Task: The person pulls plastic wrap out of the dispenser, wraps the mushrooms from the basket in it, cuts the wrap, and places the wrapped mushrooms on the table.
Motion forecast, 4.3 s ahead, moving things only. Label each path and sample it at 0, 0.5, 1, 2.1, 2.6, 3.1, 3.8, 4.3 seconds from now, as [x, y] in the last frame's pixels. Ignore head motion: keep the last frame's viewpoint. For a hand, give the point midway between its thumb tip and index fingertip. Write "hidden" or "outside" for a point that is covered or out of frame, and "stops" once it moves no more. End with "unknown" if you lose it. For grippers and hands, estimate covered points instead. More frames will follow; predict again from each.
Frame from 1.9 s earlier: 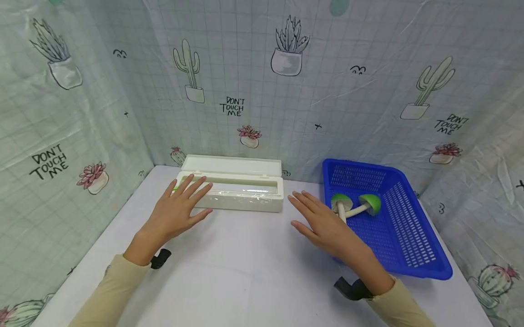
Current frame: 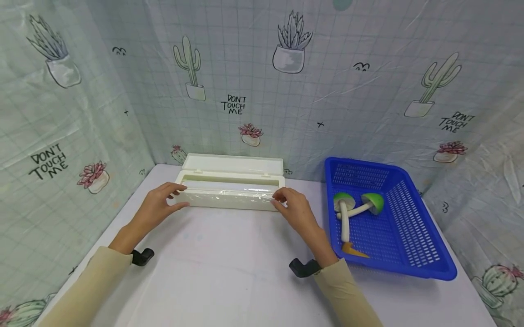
clear plastic wrap sheet: [229, 194] [230, 195] [232, 191] [236, 188] [232, 187] [231, 183] [232, 176] [230, 176]
left hand: [184, 198] [185, 198] [189, 197] [199, 187] [189, 179] [190, 173] [189, 161] [186, 161]
right hand: [271, 200] [272, 202] [273, 197] [272, 185] [267, 189] [267, 180] [267, 169] [266, 166]

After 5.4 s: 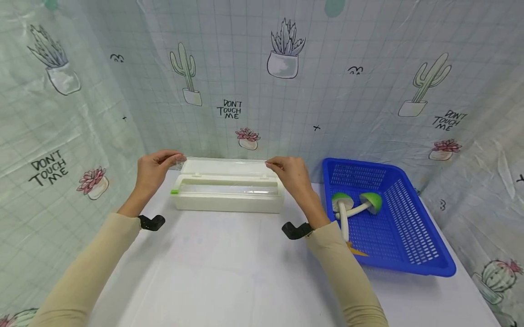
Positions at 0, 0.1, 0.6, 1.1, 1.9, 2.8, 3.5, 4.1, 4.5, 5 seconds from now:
clear plastic wrap sheet: [227, 176] [226, 175] [227, 174] [226, 172] [227, 171] [226, 164] [226, 161] [225, 161] stops
left hand: [178, 156] [178, 155] [178, 151] [176, 150] [177, 146] [173, 136] [169, 133] [165, 133] [161, 133] [155, 135]
right hand: [265, 164] [265, 163] [267, 160] [268, 159] [269, 157] [270, 153] stops

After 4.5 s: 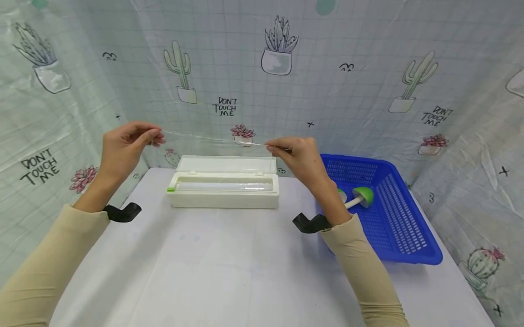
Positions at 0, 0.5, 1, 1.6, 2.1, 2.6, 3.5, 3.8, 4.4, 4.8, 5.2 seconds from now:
clear plastic wrap sheet: [219, 158] [217, 158] [215, 157] [215, 163] [214, 172] [213, 184] [213, 211] [214, 227] [217, 235] [219, 236] [221, 238]
left hand: [156, 131] [149, 133] [146, 132] [142, 138] [135, 155] [127, 172] [138, 214] [145, 240] [160, 255] [170, 251] [173, 257]
right hand: [266, 147] [264, 146] [264, 145] [266, 156] [268, 170] [268, 187] [266, 237] [264, 260] [260, 279] [260, 281] [257, 277]

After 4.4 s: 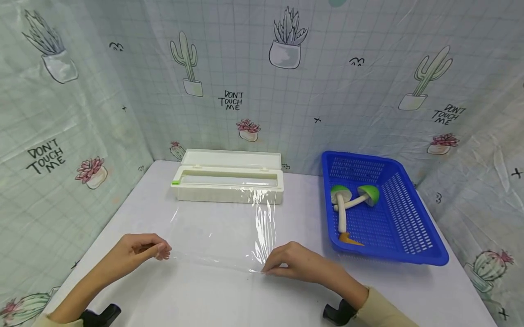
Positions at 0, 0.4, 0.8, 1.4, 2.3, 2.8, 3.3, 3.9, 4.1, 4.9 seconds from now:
clear plastic wrap sheet: [221, 231] [223, 231] [225, 234] [225, 236] [225, 237] stops
left hand: [164, 248] [174, 245] [177, 251] [180, 258] stops
right hand: [264, 275] [264, 277] [260, 274] [261, 274] [264, 278] [264, 274] [267, 272] [284, 242] [299, 224] [347, 186]

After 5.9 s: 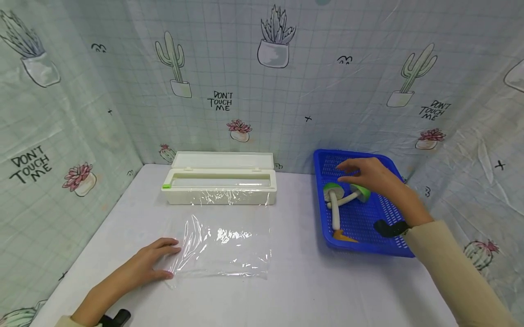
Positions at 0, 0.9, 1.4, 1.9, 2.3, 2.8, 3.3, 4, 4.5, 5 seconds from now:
green-capped toy mushroom: [333, 196] [333, 196] [334, 195] [334, 195] [333, 194] [334, 180] [335, 177] [335, 181] [336, 178] [339, 168]
right hand: [338, 176] [335, 183] [331, 187] [331, 186] [330, 186] [332, 173] [330, 171] [333, 181] [334, 176] [338, 166]

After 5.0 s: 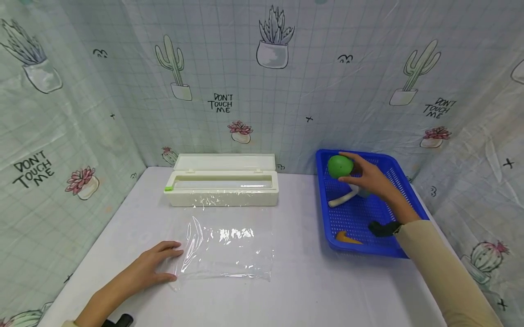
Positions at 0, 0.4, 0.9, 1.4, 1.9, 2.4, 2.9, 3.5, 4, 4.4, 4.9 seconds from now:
green-capped toy mushroom: [341, 168] [340, 168] [336, 171] [335, 171] [328, 174] [320, 172] [317, 174] [312, 179] [305, 184] [302, 187] [294, 191]
right hand: [339, 166] [339, 167] [335, 170] [333, 171] [326, 175] [318, 172] [316, 175] [310, 180] [303, 185] [300, 188] [291, 193]

